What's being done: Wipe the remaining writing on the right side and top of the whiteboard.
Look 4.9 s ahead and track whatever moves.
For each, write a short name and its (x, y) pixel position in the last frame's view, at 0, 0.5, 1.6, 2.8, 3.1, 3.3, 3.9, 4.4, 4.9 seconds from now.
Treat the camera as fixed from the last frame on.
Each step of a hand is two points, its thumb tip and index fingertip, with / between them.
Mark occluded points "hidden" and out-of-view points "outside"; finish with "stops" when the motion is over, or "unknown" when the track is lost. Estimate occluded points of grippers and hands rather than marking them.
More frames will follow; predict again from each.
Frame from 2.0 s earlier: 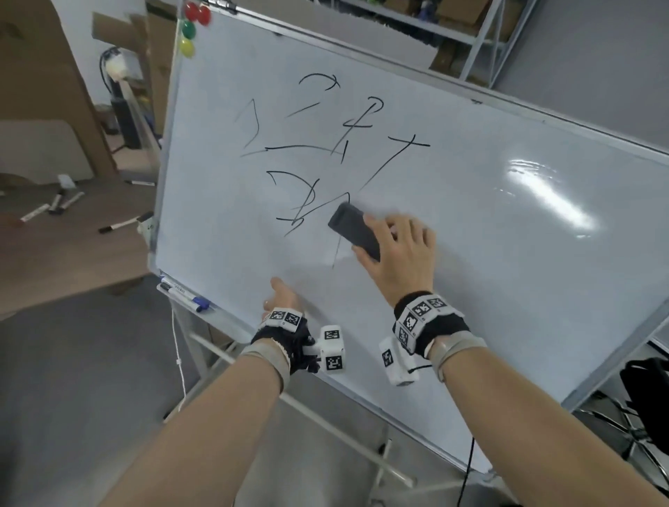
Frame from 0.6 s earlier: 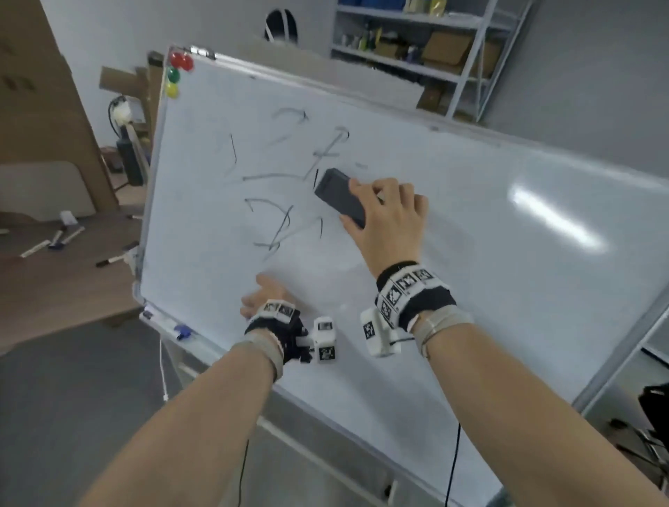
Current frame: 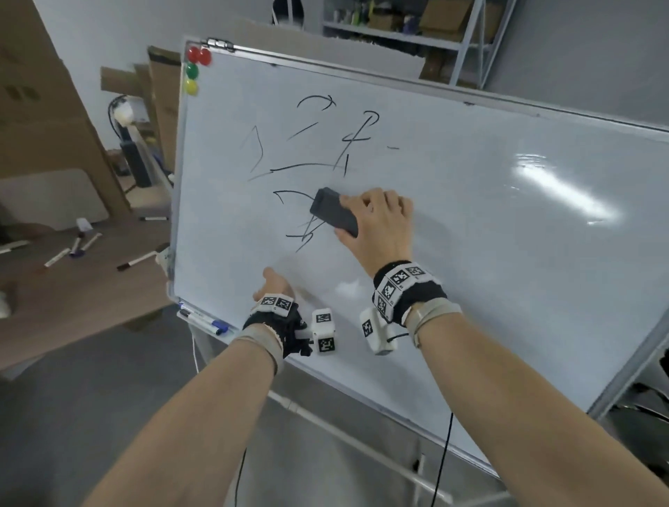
dark gray board eraser: (338, 212) (341, 180) (293, 228) (291, 213) (367, 237) (353, 239) (357, 149) (394, 113) (243, 145)
left hand: (269, 268)/(269, 296) (258, 258)/(253, 283) (238, 255)/(235, 269) (231, 241)/(230, 264) (259, 238)/(243, 258) (261, 237)/(246, 258) (238, 211)/(222, 228) (233, 184)/(214, 199) (186, 150)/(184, 162)
right hand: (342, 228)/(350, 200) (343, 198)/(356, 172) (296, 241)/(299, 215) (293, 223)/(300, 201) (368, 247)/(383, 227) (354, 252)/(367, 229) (353, 165)/(375, 143) (382, 128)/(411, 116) (242, 162)/(257, 143)

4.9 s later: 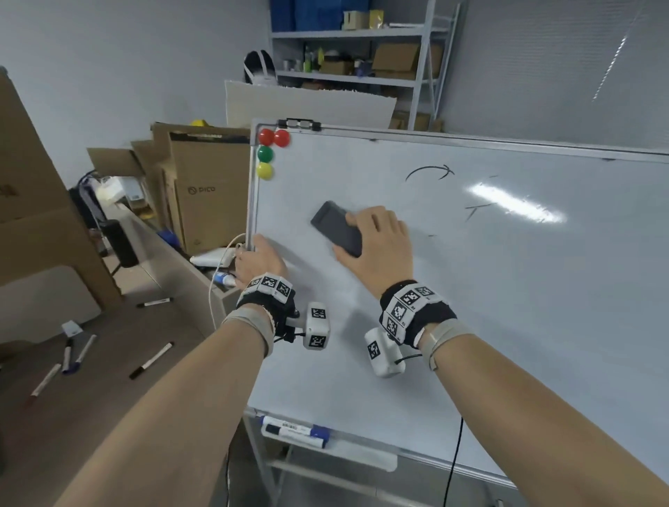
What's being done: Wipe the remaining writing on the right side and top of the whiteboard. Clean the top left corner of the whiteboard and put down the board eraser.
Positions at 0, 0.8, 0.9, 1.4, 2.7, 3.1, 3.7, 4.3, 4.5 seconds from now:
dark gray board eraser: (339, 229) (417, 240) (396, 250) (474, 223) (522, 187) (457, 192) (411, 188) (484, 194) (469, 202)
left hand: (252, 240)/(240, 250) (255, 239)/(251, 262) (253, 240)/(250, 262) (248, 244)/(251, 263) (317, 230)/(277, 227) (376, 150)/(364, 112) (370, 135)/(378, 130) (378, 137)/(377, 134) (386, 147)/(373, 137)
right hand: (339, 248)/(355, 225) (402, 255)/(433, 247) (383, 267)/(412, 256) (452, 233)/(489, 233) (507, 201)/(545, 172) (453, 207)/(478, 179) (412, 207)/(425, 177) (474, 212)/(498, 187) (463, 219)/(488, 195)

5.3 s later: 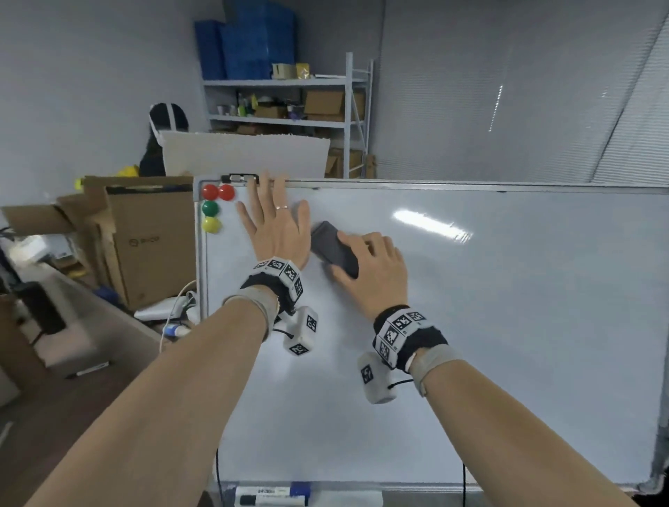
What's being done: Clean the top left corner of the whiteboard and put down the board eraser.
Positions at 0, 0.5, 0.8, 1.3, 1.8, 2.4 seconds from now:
dark gray board eraser: (336, 249) (260, 282) (263, 201) (261, 359) (296, 420) (337, 492)
left hand: (300, 203)/(279, 177) (197, 283)/(201, 299) (203, 294)/(220, 318) (202, 319)/(213, 328) (219, 385)/(200, 383) (242, 467)/(211, 463)
right hand: (332, 265)/(345, 240) (268, 298)/(268, 269) (268, 220)/(272, 189) (272, 375)/(262, 349) (306, 436)/(301, 401) outside/(346, 495)

